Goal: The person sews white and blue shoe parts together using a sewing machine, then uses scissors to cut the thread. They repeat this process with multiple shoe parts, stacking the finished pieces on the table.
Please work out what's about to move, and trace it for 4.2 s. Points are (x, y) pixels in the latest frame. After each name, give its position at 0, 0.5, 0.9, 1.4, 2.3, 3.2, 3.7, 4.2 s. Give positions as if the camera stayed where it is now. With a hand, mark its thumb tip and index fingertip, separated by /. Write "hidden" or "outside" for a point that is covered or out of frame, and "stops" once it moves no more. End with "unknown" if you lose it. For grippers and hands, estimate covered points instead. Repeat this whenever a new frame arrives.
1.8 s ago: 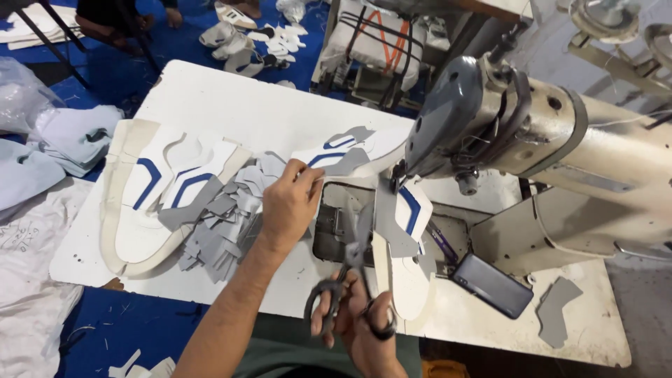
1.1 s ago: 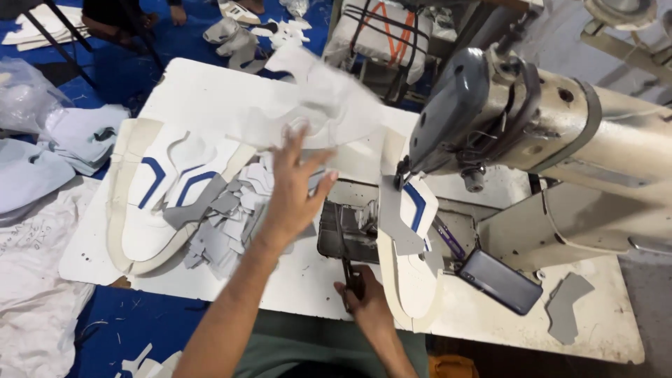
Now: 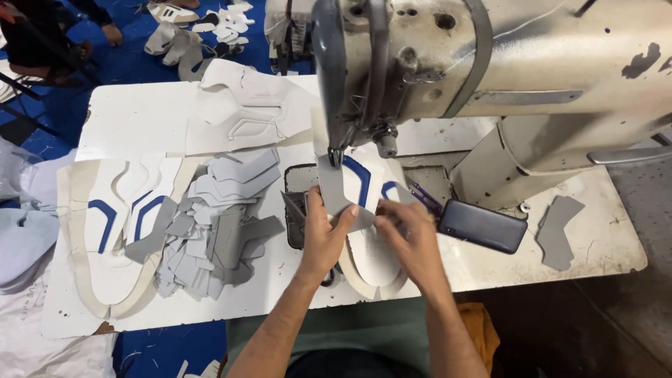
white and blue shoe upper: (365, 210) (346, 206) (341, 200) (338, 202) (310, 186) (327, 183) (322, 170) (312, 165)
left hand: (354, 209)/(338, 187) (337, 194)/(331, 175) (333, 178)/(332, 162) (333, 152)/(334, 141) (329, 158)/(322, 143) (319, 161)/(305, 152) (321, 177)/(309, 168) (318, 178)/(302, 170)
right hand: (400, 213)/(408, 191) (373, 218)/(381, 223) (374, 200)/(382, 206) (365, 195)/(373, 201) (349, 183)/(349, 193) (391, 209)/(396, 183) (374, 215)/(381, 190) (383, 199)/(381, 176)

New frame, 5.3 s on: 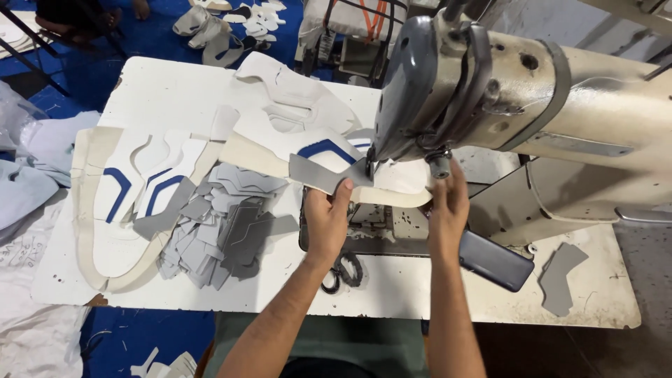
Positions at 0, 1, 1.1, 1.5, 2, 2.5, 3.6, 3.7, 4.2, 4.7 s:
white and blue shoe upper: (346, 168) (423, 171) (431, 171) (414, 169) (341, 157) stops
white and blue shoe upper: (134, 204) (134, 204) (134, 204) (134, 204) (121, 208) (248, 240) (354, 258) (357, 266) stops
gray shoe patch: hidden hidden hidden hidden hidden hidden (256, 238) (279, 263) (326, 274) (325, 271)
left hand: (348, 181)/(349, 185) (371, 155)/(378, 149) (348, 176)/(355, 163) (141, 198)/(98, 194) (127, 220)/(78, 222) (232, 262)/(217, 242) (247, 256)/(240, 251) (269, 272)/(261, 261) (326, 289)/(321, 280) (323, 286)/(315, 273)
right hand: (427, 188)/(427, 173) (431, 201)/(435, 177) (430, 202)/(438, 175) (427, 189)/(430, 166) (409, 241)/(406, 225) (369, 298)/(360, 275) (357, 283)/(365, 258) (357, 287)/(363, 262) (361, 285)/(358, 268) (351, 296)/(355, 270)

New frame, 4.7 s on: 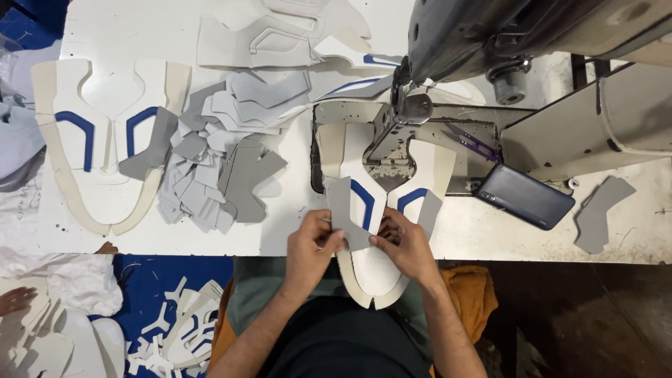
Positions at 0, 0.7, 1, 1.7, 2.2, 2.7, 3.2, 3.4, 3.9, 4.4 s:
gray shoe patch: (342, 216) (337, 213) (334, 216) (334, 211) (334, 211) (334, 211) (332, 210) (330, 211) (354, 228) (364, 228)
left hand: (340, 233)/(330, 219) (355, 238)/(351, 224) (355, 240)/(353, 223) (355, 238)/(349, 218) (355, 237)/(350, 218) (354, 236)/(349, 218) (352, 236)/(347, 217) (350, 237)/(344, 216) (364, 257)/(363, 234) (363, 220)/(361, 209)
right hand: (371, 241)/(375, 213) (418, 237)/(420, 229) (405, 255)/(416, 232) (404, 252)/(423, 223) (405, 251)/(423, 221) (405, 250)/(423, 220) (410, 246)/(427, 215) (446, 232)/(457, 207) (381, 264)/(386, 247) (390, 258)/(398, 241)

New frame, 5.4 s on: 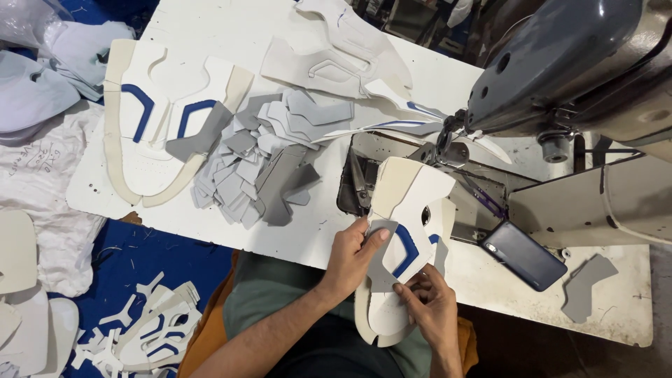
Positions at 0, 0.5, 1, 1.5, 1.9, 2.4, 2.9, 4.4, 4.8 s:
white and blue shoe upper: (405, 250) (414, 248) (394, 213) (393, 186) (398, 178) (430, 214) (437, 214) (451, 209) (454, 194)
gray shoe patch: (379, 257) (386, 255) (368, 196) (365, 158) (369, 157) (417, 206) (422, 208) (427, 195) (433, 181)
left hand: (387, 232)/(383, 239) (411, 217)/(395, 222) (425, 187)/(412, 180) (420, 166)/(411, 155) (427, 154)/(423, 147) (435, 160)/(414, 158) (436, 159)/(416, 155) (432, 189)/(421, 167) (438, 163)/(426, 147)
right hand: (397, 287)/(409, 262) (386, 280)/(393, 278) (362, 225)/(362, 242) (358, 183)/(357, 196) (369, 182)/(369, 193) (433, 231)/(441, 231) (437, 233)/(443, 231) (451, 226)/(457, 220) (458, 205)/(463, 198)

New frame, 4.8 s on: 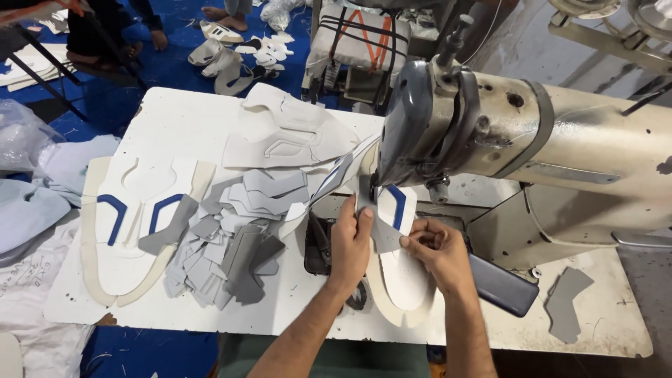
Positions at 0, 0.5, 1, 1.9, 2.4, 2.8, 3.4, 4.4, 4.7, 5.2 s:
black-handled scissors: (323, 248) (323, 248) (343, 289) (317, 250) (338, 287) stops
white and blue shoe upper: (334, 178) (334, 178) (334, 178) (301, 125) (276, 87) (286, 130) stops
white and blue shoe upper: (395, 231) (397, 226) (391, 222) (391, 222) (391, 222) (411, 234) (389, 227) (381, 232) (366, 232) (358, 224)
gray shoe patch: (376, 223) (378, 213) (373, 208) (373, 208) (373, 208) (371, 214) (363, 206) (370, 210) (368, 211) (366, 199)
left hand: (370, 208)/(363, 195) (369, 202)/(365, 187) (347, 206)/(339, 188) (271, 156)/(269, 156) (325, 209)/(319, 192) (388, 227)/(362, 188) (379, 221)/(357, 197) (361, 209)/(360, 188) (364, 207)/(357, 191) (361, 202)/(352, 183)
right hand: (402, 239)/(406, 232) (421, 292)/(426, 286) (347, 294)/(354, 276) (364, 260)/(338, 252) (380, 303)/(377, 285) (428, 270)/(451, 245) (402, 228)/(396, 223) (388, 235)/(393, 237) (376, 232)/(379, 238) (372, 223)/(371, 229)

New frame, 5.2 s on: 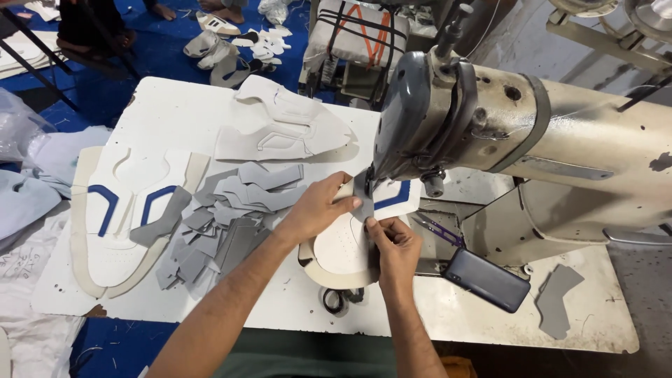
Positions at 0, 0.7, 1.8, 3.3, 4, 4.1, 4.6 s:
white and blue shoe upper: (355, 223) (358, 214) (377, 197) (335, 182) (332, 145) (328, 134) (346, 103)
gray shoe patch: (363, 197) (363, 176) (343, 173) (324, 194) (333, 163) (334, 158) (344, 124)
left hand: (359, 201)/(349, 181) (358, 181)/(353, 166) (356, 203)/(342, 184) (346, 198)/(347, 206) (353, 174)/(350, 172) (354, 171)/(351, 173) (350, 143)/(342, 135)
right hand: (369, 222)/(368, 228) (397, 271)/(401, 252) (394, 250)/(403, 226) (396, 224)/(400, 202) (658, 219)/(659, 191) unknown

